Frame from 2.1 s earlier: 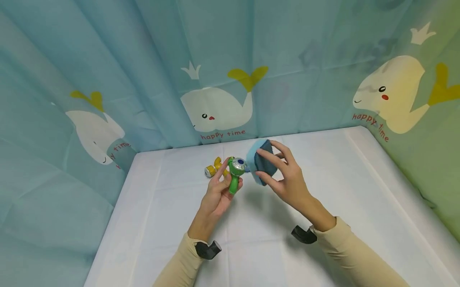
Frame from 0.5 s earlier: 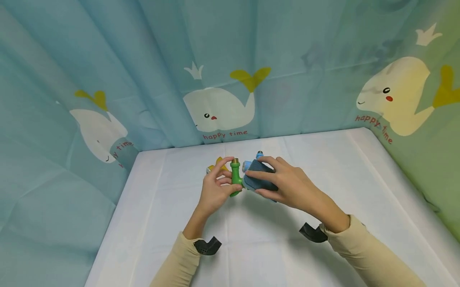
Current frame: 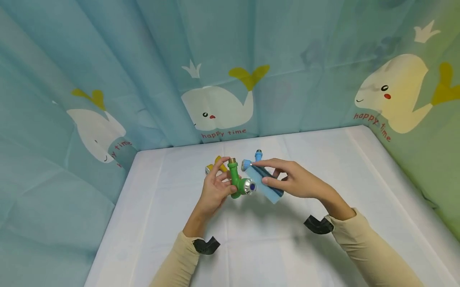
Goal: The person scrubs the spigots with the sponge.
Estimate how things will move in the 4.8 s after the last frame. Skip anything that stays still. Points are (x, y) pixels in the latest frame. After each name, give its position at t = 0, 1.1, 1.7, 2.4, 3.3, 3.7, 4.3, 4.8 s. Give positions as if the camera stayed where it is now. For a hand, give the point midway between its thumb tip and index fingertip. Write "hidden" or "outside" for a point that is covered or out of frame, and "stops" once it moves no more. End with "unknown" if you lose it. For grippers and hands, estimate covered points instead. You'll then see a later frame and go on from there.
green spigot: (237, 181) (246, 168) (282, 163) (295, 164) stops
blue spigot: (255, 160) (255, 160) (255, 160) (255, 160) (254, 164) (250, 167) (247, 166) (236, 170)
blue two-layer sponge: (263, 183) (262, 193) (333, 185) (347, 189) (340, 189) (336, 191) (327, 192) (307, 186)
left hand: (236, 172) (236, 159) (277, 156) (294, 157) (265, 161) (258, 169) (253, 165) (245, 170)
right hand: (258, 174) (256, 185) (331, 178) (347, 181) (340, 181) (336, 183) (326, 184) (305, 178)

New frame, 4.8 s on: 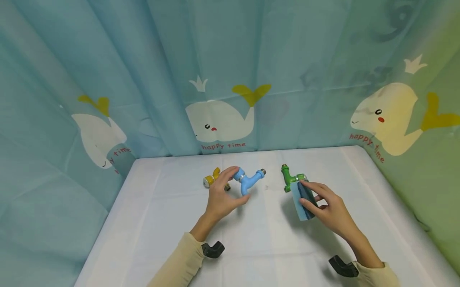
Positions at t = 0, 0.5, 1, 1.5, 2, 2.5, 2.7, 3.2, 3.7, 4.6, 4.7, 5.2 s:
blue spigot: (248, 181) (245, 184) (249, 186) (247, 184) (247, 181) (245, 173) (247, 181) (246, 187) (246, 185) (245, 180) (244, 170) (251, 180)
blue two-layer sponge: (304, 200) (298, 201) (276, 194) (263, 191) (263, 187) (253, 190) (262, 184) (253, 184) (257, 180) (253, 186) (249, 187) (259, 186)
right hand: (302, 193) (298, 194) (274, 188) (255, 192) (256, 188) (250, 194) (251, 190) (249, 191) (249, 181) (248, 188) (245, 193) (250, 191)

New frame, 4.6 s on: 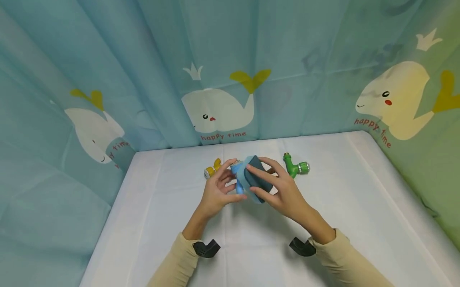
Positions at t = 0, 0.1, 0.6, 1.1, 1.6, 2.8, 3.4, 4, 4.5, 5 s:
blue spigot: (238, 179) (236, 169) (238, 179) (241, 181) (245, 185) (245, 188) (246, 188) (241, 182) (235, 174) (236, 172)
blue two-layer sponge: (254, 179) (249, 180) (259, 179) (265, 178) (267, 178) (266, 183) (265, 184) (265, 175) (256, 177) (257, 174)
left hand: (241, 178) (242, 178) (240, 179) (242, 183) (245, 186) (246, 192) (246, 193) (241, 183) (236, 175) (235, 172)
right hand: (249, 181) (245, 187) (250, 184) (258, 176) (256, 180) (259, 181) (258, 181) (258, 175) (252, 179) (251, 177)

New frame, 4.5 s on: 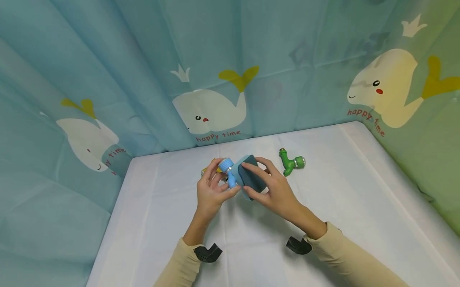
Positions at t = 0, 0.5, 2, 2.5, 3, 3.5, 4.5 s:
blue spigot: (229, 173) (230, 171) (229, 177) (230, 180) (236, 186) (228, 174) (229, 187)
blue two-layer sponge: (249, 175) (251, 172) (259, 179) (261, 178) (263, 183) (257, 176) (263, 180)
left hand: (230, 174) (228, 171) (225, 177) (226, 181) (232, 185) (226, 171) (229, 173)
right hand: (246, 177) (245, 176) (261, 166) (260, 169) (258, 177) (251, 177) (259, 179)

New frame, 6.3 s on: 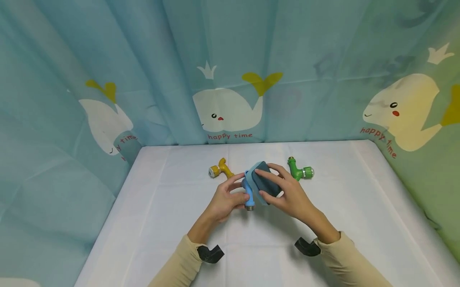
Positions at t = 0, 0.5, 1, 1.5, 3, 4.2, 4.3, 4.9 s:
blue spigot: (248, 194) (246, 186) (242, 181) (242, 177) (247, 188) stops
blue two-layer sponge: (262, 183) (260, 187) (261, 187) (256, 190) (266, 169) (267, 173) (274, 169) (266, 176)
right hand: (259, 183) (257, 187) (255, 190) (252, 192) (262, 174) (265, 175) (268, 173) (264, 176)

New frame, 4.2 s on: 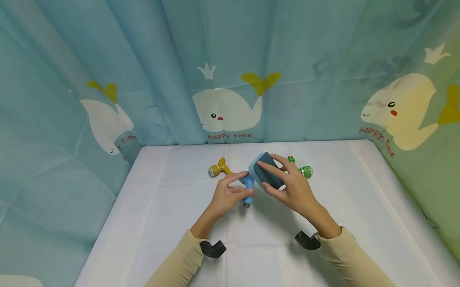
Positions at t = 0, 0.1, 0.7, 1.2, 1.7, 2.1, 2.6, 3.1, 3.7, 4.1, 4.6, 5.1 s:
blue two-layer sponge: (266, 171) (273, 168) (264, 174) (266, 173) (268, 170) (274, 168) (285, 174) (288, 177) (289, 178) (288, 179) (264, 185) (265, 175)
left hand: (251, 183) (251, 183) (250, 182) (248, 181) (248, 181) (246, 180) (243, 177) (241, 176) (230, 167) (241, 176) (246, 181) (249, 186)
right hand: (264, 174) (266, 172) (263, 175) (262, 174) (262, 174) (269, 171) (281, 175) (285, 179) (285, 180) (285, 180) (260, 187) (260, 184)

